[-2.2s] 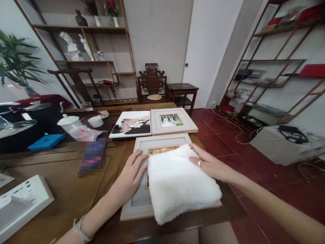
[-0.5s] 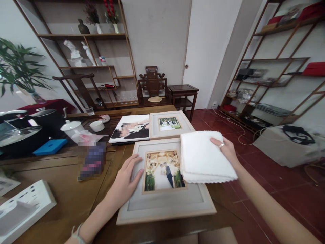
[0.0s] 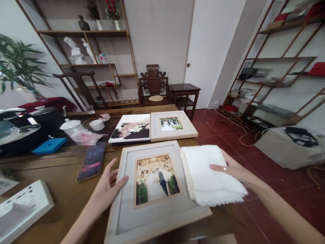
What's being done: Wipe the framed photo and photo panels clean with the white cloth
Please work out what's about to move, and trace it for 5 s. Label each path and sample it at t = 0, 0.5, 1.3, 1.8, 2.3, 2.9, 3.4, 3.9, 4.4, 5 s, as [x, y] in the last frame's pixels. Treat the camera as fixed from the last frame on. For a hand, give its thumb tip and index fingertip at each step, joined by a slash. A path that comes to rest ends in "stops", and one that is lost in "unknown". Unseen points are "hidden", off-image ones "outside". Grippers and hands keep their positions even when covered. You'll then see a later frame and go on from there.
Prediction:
folded white cloth: [211, 175] [206, 183] [207, 184] [207, 184] [207, 184] [207, 184] [206, 185] [203, 182] [215, 174] hidden
light wooden framed wedding photo with golden backdrop: [156, 180] [164, 148] [173, 116] [171, 120] stops
white photo panel with couple portrait: [132, 127] [132, 127] [132, 127] [132, 127] [132, 127] [131, 127] [128, 126] [105, 135] [135, 189] [159, 187]
right hand: [210, 164]/[208, 151] [206, 163]/[204, 157] [191, 114]/[191, 114] [188, 121]/[189, 119] [188, 122]/[189, 120] [206, 151]/[206, 148] [207, 156]/[207, 162] [206, 175]/[203, 166] [215, 166]/[210, 165] unknown

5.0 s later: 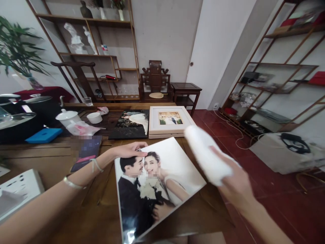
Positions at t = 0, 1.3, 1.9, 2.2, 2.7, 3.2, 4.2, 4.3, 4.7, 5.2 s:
folded white cloth: hidden [191, 168] [190, 166] [189, 165] [181, 153] [182, 151] [182, 163] [179, 153] [184, 183] [178, 149]
white photo panel with couple portrait: [154, 183] [156, 174] [157, 172] stops
left hand: [150, 155]/[148, 154] [154, 150]/[153, 146] [146, 182]/[141, 162] [147, 178]/[146, 163] [141, 180]/[141, 162] [138, 177]/[139, 160] [138, 174]/[139, 158] stops

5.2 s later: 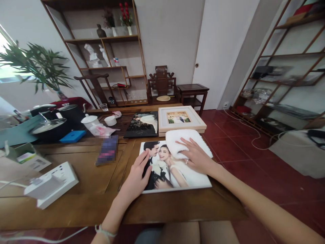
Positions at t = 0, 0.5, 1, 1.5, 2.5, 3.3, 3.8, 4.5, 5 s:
folded white cloth: [187, 145] [200, 185] [188, 149] [191, 184] [190, 161] [192, 168] [183, 158] [179, 149] [183, 164]
right hand: [187, 159]/[178, 157] [206, 216]/[196, 215] [188, 163]/[178, 161] [199, 214]/[189, 212] [181, 182]/[181, 182] [192, 193]/[183, 193] [184, 176]/[172, 175] [177, 168]/[167, 164] [188, 185]/[174, 183]

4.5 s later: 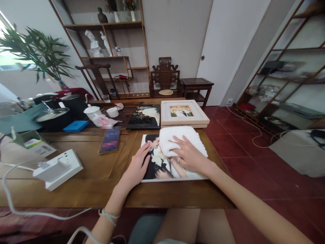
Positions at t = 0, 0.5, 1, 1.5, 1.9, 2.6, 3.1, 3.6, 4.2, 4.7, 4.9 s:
folded white cloth: [181, 142] [185, 156] [189, 167] [176, 139] [183, 165] [182, 142] [178, 155] [175, 144] [187, 150] [197, 178] [192, 148]
right hand: [178, 159]/[169, 155] [189, 175]/[175, 173] [186, 192]/[176, 190] [173, 152]/[162, 150] [180, 191]/[170, 188] [179, 155]/[167, 151] [176, 177]/[168, 177] [170, 160]/[162, 157] [188, 167]/[174, 165] [203, 205]/[186, 203] [193, 164]/[182, 161]

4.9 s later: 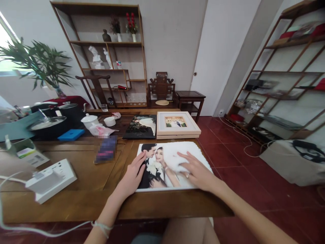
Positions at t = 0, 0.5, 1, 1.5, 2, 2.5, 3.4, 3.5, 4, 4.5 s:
folded white cloth: [185, 157] [174, 176] [170, 154] [176, 155] [168, 187] [160, 147] [188, 158] [192, 167] [184, 153] [197, 189]
left hand: [145, 164]/[150, 155] [145, 165]/[149, 154] [146, 164]/[149, 154] [146, 163]/[149, 153] [143, 159]/[148, 153] [148, 166]/[151, 162] [147, 164]/[149, 154] stops
right hand: [186, 173]/[176, 170] [173, 198]/[164, 196] [166, 171]/[158, 170] [172, 170]/[162, 167] [169, 216]/[156, 213] [155, 152]/[153, 155] [187, 172]/[182, 172] [193, 186]/[185, 188] [182, 163]/[177, 161] [205, 217]/[191, 218]

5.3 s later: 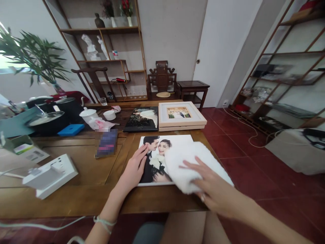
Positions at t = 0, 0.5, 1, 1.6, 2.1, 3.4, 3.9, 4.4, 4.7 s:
folded white cloth: [196, 167] [183, 142] [190, 187] [176, 140] [183, 171] [173, 142] [179, 185] [170, 145] [167, 178]
left hand: [147, 156]/[152, 148] [147, 156]/[151, 148] [147, 156]/[151, 148] [146, 156]/[151, 148] [147, 157]/[151, 148] [147, 157]/[152, 148] [146, 157]/[151, 147] [143, 153]/[146, 142] [142, 152]/[148, 143]
right hand: [201, 190]/[188, 190] [182, 154]/[174, 154] [196, 212]/[184, 213] [171, 153]/[160, 151] [186, 203]/[174, 200] [170, 156]/[159, 153] [172, 216]/[170, 212] [164, 160]/[153, 159] [161, 208]/[153, 205]

